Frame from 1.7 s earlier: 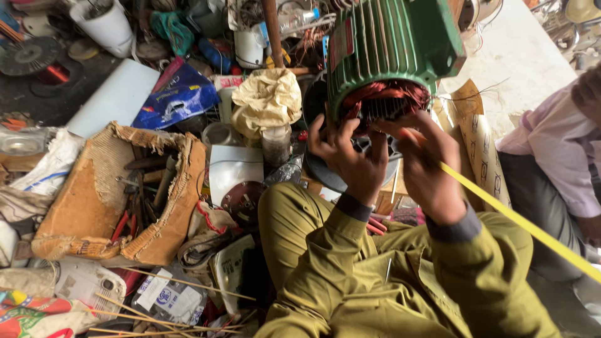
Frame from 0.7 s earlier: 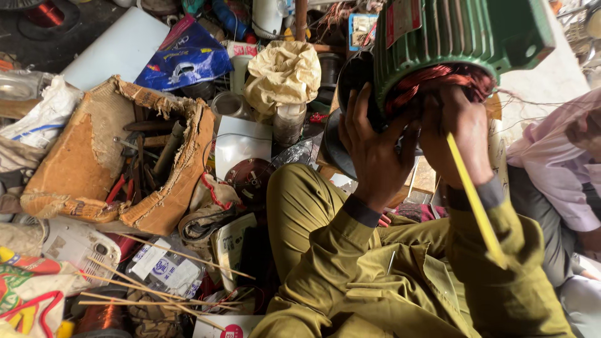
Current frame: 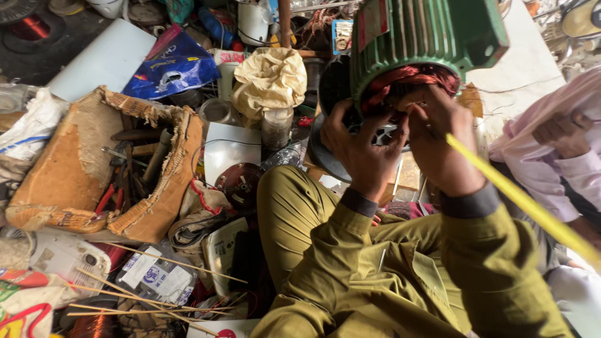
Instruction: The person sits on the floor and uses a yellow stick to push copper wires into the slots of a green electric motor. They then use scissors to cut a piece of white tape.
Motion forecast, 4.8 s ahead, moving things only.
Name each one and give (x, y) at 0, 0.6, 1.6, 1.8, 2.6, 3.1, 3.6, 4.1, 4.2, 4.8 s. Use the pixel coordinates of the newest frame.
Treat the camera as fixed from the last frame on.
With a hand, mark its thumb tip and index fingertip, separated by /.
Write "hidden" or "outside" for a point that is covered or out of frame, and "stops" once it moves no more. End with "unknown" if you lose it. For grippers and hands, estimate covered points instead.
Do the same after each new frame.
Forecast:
green electric motor: (415, 49) (420, 50) (425, 67) (426, 63) (422, 61) (427, 55) (425, 56) (432, 52) (429, 54) (434, 53)
thin yellow stick: (521, 199) (528, 220) (486, 209) (468, 206) (464, 221) (434, 198) (401, 170) (443, 201) (455, 206) (451, 220)
left hand: (405, 122)/(387, 117) (408, 118)/(386, 122) (411, 110)/(357, 67) (403, 107)/(356, 68) (398, 93)/(353, 48) (404, 85)/(357, 51) (401, 92)/(355, 53) (416, 110)/(358, 65) stops
right hand: (417, 111)/(407, 103) (428, 112)/(424, 104) (411, 102)/(411, 102) (414, 127)/(411, 117) (414, 138)/(417, 118) (409, 108)/(405, 90) (393, 105)/(394, 102) (414, 126)/(403, 103) (412, 125)/(404, 102) (417, 127)/(424, 105)

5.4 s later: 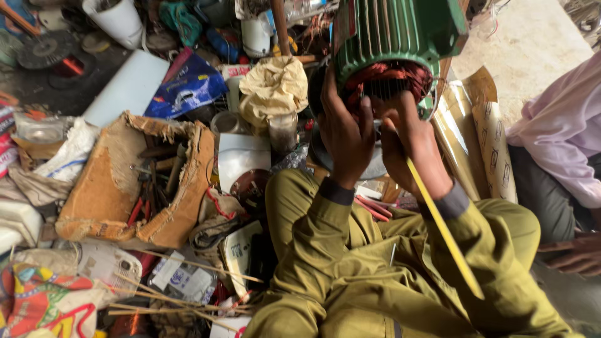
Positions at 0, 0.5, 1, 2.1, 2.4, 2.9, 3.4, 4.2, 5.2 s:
green electric motor: (393, 49) (384, 50) (382, 53) (382, 57) (385, 51) (383, 52) (386, 53) (380, 50) (378, 52)
thin yellow stick: (439, 218) (433, 221) (421, 173) (447, 178) (478, 170) (442, 180) (466, 173) (432, 183) (458, 198)
left hand: (366, 100)/(329, 70) (370, 98)/(315, 70) (367, 99)/(318, 76) (379, 113)/(363, 110) (375, 114)/(364, 115) (371, 112)/(365, 117) (373, 113)/(366, 118) (381, 97)/(322, 78) (367, 102)/(321, 82)
right hand: (387, 124)/(387, 107) (389, 146)/(387, 131) (369, 90)/(365, 83) (382, 112)/(369, 97) (383, 105)/(368, 93) (372, 93)/(372, 91) (379, 87)/(381, 92) (379, 100)/(374, 89) (386, 94)/(380, 86)

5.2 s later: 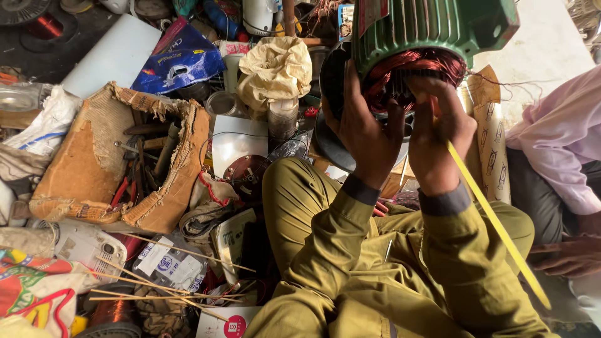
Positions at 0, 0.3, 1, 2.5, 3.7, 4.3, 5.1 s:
green electric motor: (421, 41) (422, 42) (419, 38) (428, 48) (431, 50) (433, 52) (428, 44)
thin yellow stick: (488, 211) (471, 199) (450, 198) (441, 178) (472, 215) (434, 219) (493, 210)
left hand: (397, 97)/(350, 69) (398, 90)/(351, 65) (389, 70)/(346, 30) (419, 99)/(348, 59) (421, 114)/(359, 70) (418, 108)/(359, 69) (388, 106)/(353, 57)
right hand: (421, 90)/(416, 81) (407, 85)/(405, 76) (412, 108)/(416, 83) (412, 113)/(400, 88) (422, 126)/(430, 93) (408, 126)/(418, 101) (423, 121)/(416, 100)

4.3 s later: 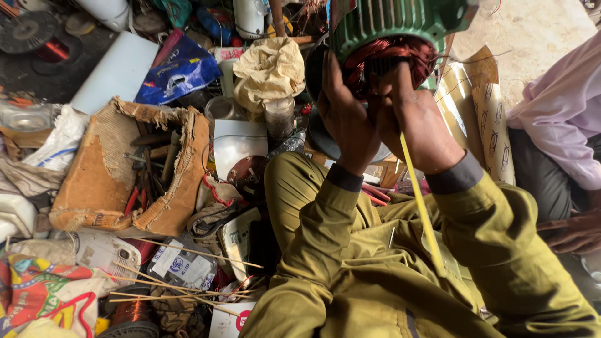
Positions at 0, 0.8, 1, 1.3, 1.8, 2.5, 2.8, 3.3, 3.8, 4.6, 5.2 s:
green electric motor: (394, 36) (393, 30) (394, 31) (394, 31) (395, 32) (398, 34) (394, 32) (401, 30) (397, 30) (391, 27) (386, 21)
thin yellow stick: (419, 195) (471, 180) (464, 180) (468, 178) (461, 180) (465, 178) (458, 178) (466, 189) (387, 215) (378, 175) (443, 171)
left hand: (388, 90)/(330, 60) (365, 93)/(325, 50) (366, 92)/(328, 51) (367, 92)/(328, 53) (364, 90)/(327, 51) (366, 92)/(329, 53) (361, 94)/(324, 53) (374, 92)/(334, 52) (373, 90)/(328, 52) (381, 86)/(322, 52) (376, 87)/(316, 53)
right hand: (385, 109)/(391, 84) (396, 102)/(387, 83) (397, 106)/(388, 82) (398, 106)/(389, 83) (392, 107)/(387, 88) (395, 110)/(388, 88) (391, 109)/(384, 87) (393, 105)/(389, 88) (381, 109)/(382, 82) (375, 94)/(378, 85) (382, 96)/(369, 81)

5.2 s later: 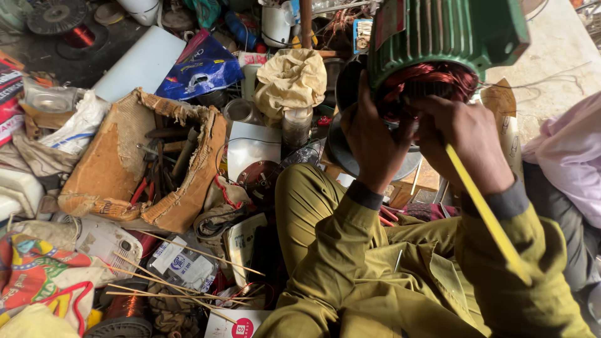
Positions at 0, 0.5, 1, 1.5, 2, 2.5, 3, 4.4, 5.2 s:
green electric motor: (437, 49) (443, 59) (440, 55) (433, 51) (416, 53) (383, 70) (351, 89) (434, 90) (416, 100)
thin yellow stick: (481, 205) (472, 152) (499, 212) (494, 266) (575, 292) (595, 247) (558, 252) (561, 257) (531, 217)
left hand: (416, 112)/(360, 73) (411, 114)/(368, 75) (410, 107)/(367, 73) (416, 95)/(360, 68) (403, 92)/(363, 57) (352, 48)/(355, 30) (332, 33)/(341, 20) (348, 74)/(352, 52) (432, 161)/(423, 122)
right hand: (422, 121)/(410, 105) (427, 117)/(420, 102) (432, 119)/(422, 103) (448, 159)/(446, 143) (513, 206)/(516, 197) (533, 195)/(531, 202) (489, 208)/(490, 213) (483, 202)/(484, 199) (475, 165)/(473, 162)

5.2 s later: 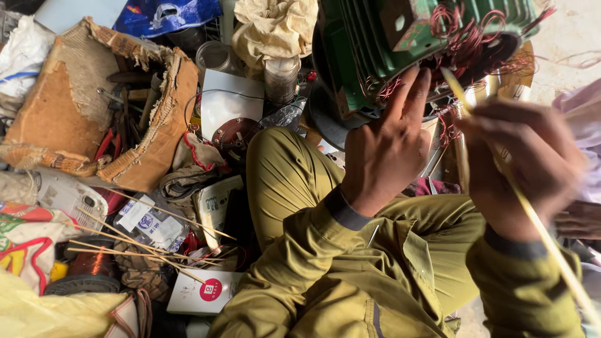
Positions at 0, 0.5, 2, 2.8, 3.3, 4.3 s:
thin yellow stick: (523, 202) (529, 165) (444, 193) (451, 191) (517, 187) (516, 222)
left hand: (423, 125)/(421, 74) (412, 121)/(425, 86) (411, 145)/(422, 108) (395, 141)/(417, 84) (405, 139)/(427, 84) (406, 140)/(421, 85)
right hand: (473, 134)/(471, 130) (458, 89)/(458, 78) (432, 76)/(453, 48) (443, 63)/(468, 45) (463, 65)/(484, 51) (452, 62)/(467, 63)

